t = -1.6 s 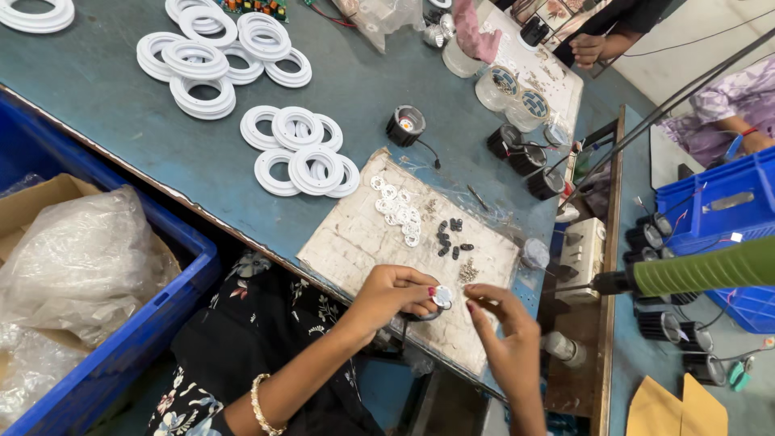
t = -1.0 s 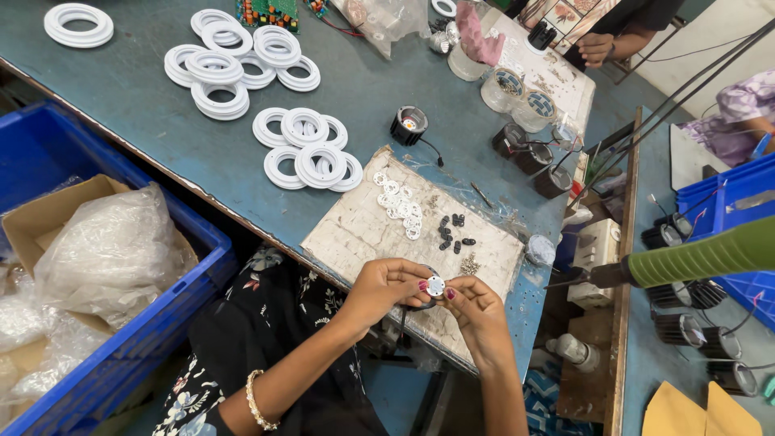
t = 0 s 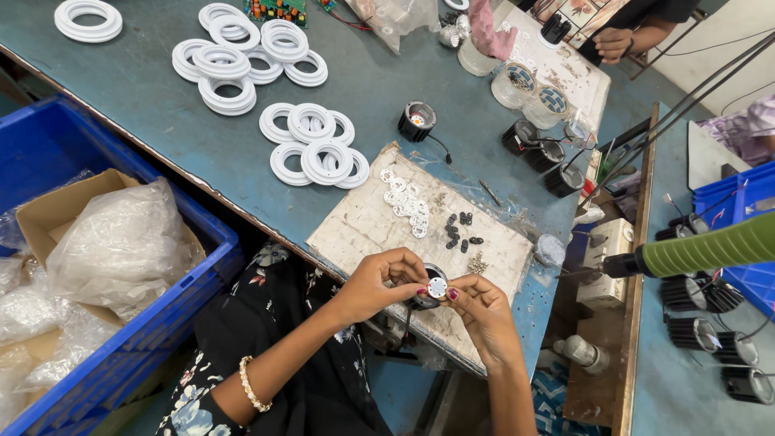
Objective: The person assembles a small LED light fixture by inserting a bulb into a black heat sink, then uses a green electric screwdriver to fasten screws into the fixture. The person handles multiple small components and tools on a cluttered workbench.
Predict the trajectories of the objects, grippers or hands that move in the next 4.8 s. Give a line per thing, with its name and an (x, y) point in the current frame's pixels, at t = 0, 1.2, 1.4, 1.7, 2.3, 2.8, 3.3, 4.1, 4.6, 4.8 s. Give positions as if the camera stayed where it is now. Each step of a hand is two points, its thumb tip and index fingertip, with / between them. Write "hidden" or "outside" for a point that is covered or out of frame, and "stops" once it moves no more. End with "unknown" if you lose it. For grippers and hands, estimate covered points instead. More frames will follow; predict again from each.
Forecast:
left hand: (421, 290)/(424, 277) (409, 295)/(423, 285) (410, 295)/(421, 287) (407, 297)/(419, 289) (405, 298)/(420, 290) (409, 297)/(420, 290) (406, 298)/(420, 290) (420, 289)/(419, 279) stops

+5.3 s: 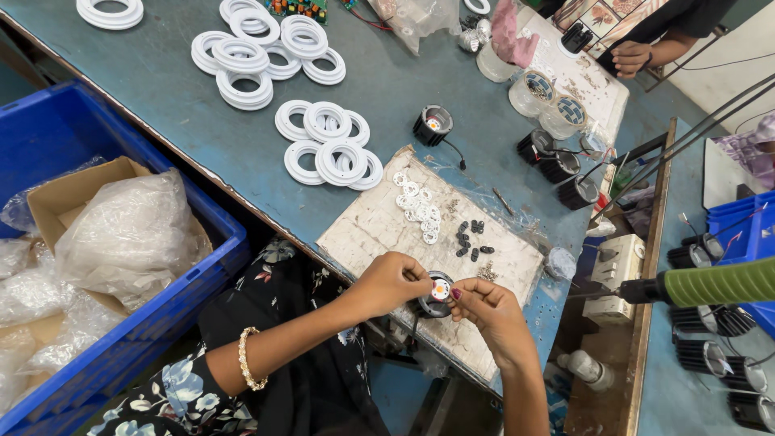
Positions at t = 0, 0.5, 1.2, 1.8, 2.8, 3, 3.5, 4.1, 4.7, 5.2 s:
round white LED chip module: (441, 289) (442, 289) (444, 290) (445, 290) (446, 297) (447, 299) (449, 299) (445, 292) (433, 310) (434, 311)
black heat sink housing: (436, 297) (436, 297) (436, 297) (436, 297) (436, 297) (436, 297) (436, 297) (437, 300) (427, 319) (427, 321)
left hand: (432, 287)/(426, 289) (434, 289)/(426, 288) (435, 289)/(428, 288) (434, 291)/(427, 290) (440, 298)/(433, 298) (440, 300)/(432, 298) (441, 299)/(437, 302) (435, 290)/(434, 291) (422, 308)/(422, 309) (424, 310)/(423, 311)
right hand: (459, 293)/(452, 291) (461, 294)/(452, 291) (460, 291)/(453, 292) (463, 297)/(453, 293) (462, 302)/(455, 302) (463, 302)/(453, 301) (463, 301)/(454, 301) (416, 322)/(472, 291) (414, 343)/(459, 313) (413, 343)/(438, 337)

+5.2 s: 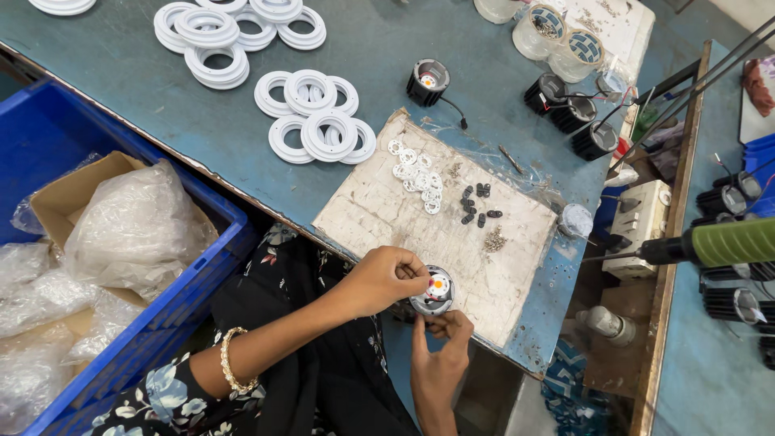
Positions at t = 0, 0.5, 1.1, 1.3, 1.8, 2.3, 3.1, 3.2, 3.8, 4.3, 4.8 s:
left hand: (426, 285)/(426, 285) (430, 287)/(423, 284) (428, 294)/(418, 286) (424, 299)/(417, 290) (417, 293)/(416, 277) (404, 303)/(434, 313) (402, 301)/(438, 314) (400, 302)/(435, 314) (398, 302)/(432, 316) (395, 311)/(424, 318) (392, 309)/(429, 311)
right hand: (418, 317)/(445, 310) (412, 323)/(425, 325) (455, 306)/(453, 294) (445, 303)/(443, 291) (440, 295)/(439, 285) (440, 289)/(438, 284) (438, 295)/(445, 295) (439, 296)/(444, 292) (441, 305)/(437, 287) (426, 326)/(443, 273) (421, 322)/(438, 274)

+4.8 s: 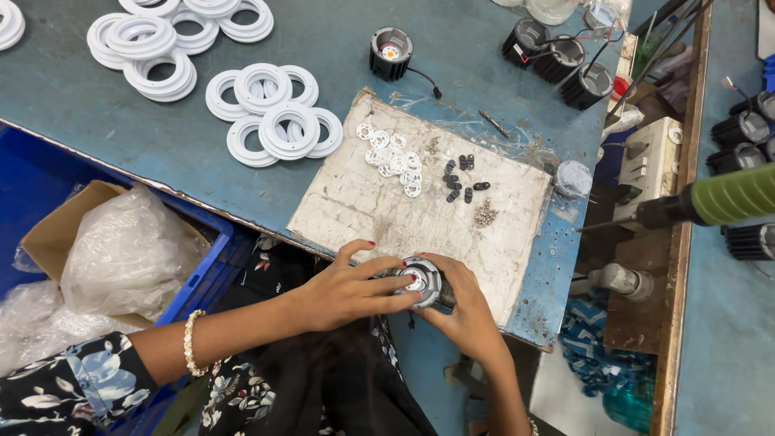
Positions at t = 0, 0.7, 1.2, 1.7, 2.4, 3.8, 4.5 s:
small metal screw: hidden hidden hidden hidden hidden (567, 233) (591, 237)
left hand: (381, 300)/(417, 298) (378, 294)/(408, 298) (383, 299)/(404, 298) (390, 298)/(410, 298) (395, 307)/(408, 301) stops
right hand: (413, 310)/(424, 258) (419, 308)/(423, 258) (419, 304)/(417, 256) (424, 309)/(449, 273) (439, 309)/(455, 292) (574, 236)/(572, 225) (595, 241)/(595, 237)

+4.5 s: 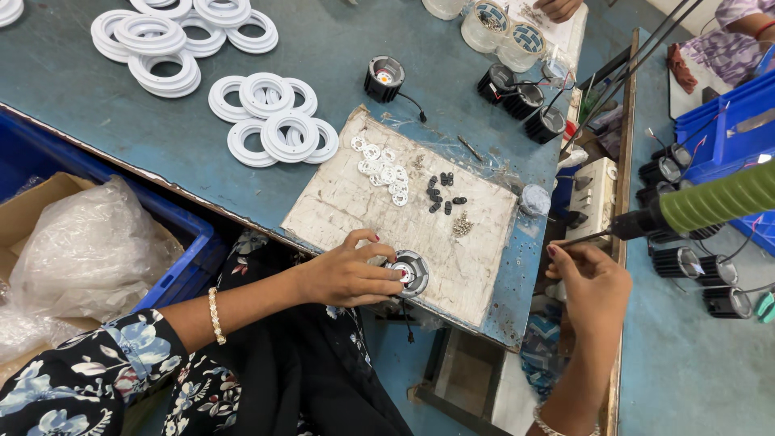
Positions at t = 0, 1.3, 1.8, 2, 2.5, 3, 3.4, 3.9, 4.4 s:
green electric screwdriver: (702, 205) (610, 272) (590, 290) (583, 283) (584, 285) (575, 280) (550, 261) (548, 254) (646, 247)
small metal screw: (551, 246) (425, 282) (417, 276) (413, 276) (416, 277) (410, 273) (393, 263) hidden hidden
right hand: (554, 249)/(554, 246) (706, 305)/(626, 233) (617, 326)/(551, 279) (596, 331)/(563, 265) (598, 336)/(543, 267) (589, 319)/(536, 266) (561, 301)/(526, 235) (574, 306)/(507, 233) (760, 321)/(639, 232)

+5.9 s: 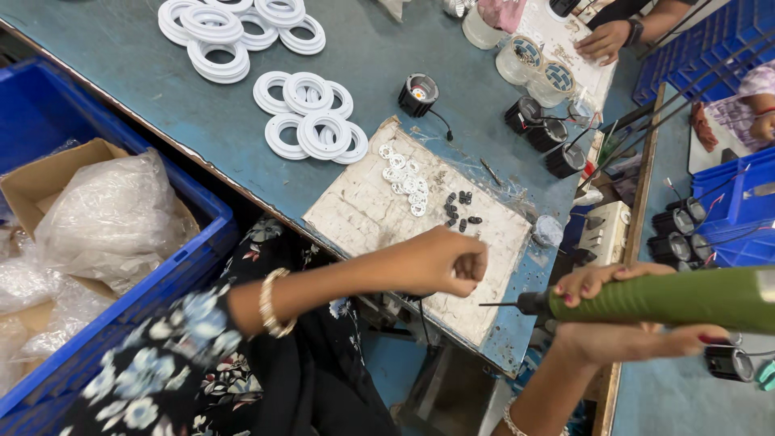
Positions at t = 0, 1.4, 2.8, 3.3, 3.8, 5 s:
round white LED chip module: hidden (415, 275) (418, 299) (419, 302) (418, 299) (422, 294)
black heat sink housing: hidden (417, 275) (422, 300) (422, 304) (422, 300) (426, 296)
green electric screwdriver: (654, 299) (616, 332) (614, 330) (615, 334) (615, 333) (586, 332)
small metal screw: hidden (430, 327) (442, 325) (439, 322) (436, 322) (422, 296)
left hand: (466, 289)/(469, 281) (430, 339)/(423, 324) (406, 326)/(419, 299) (393, 321)/(420, 301) (397, 321)/(419, 296) (404, 317)/(420, 295)
right hand: (703, 359)/(616, 296) (731, 404)/(597, 323) (721, 403)/(608, 320) (712, 412)/(601, 322) (710, 406)/(599, 325) (630, 412)/(540, 308)

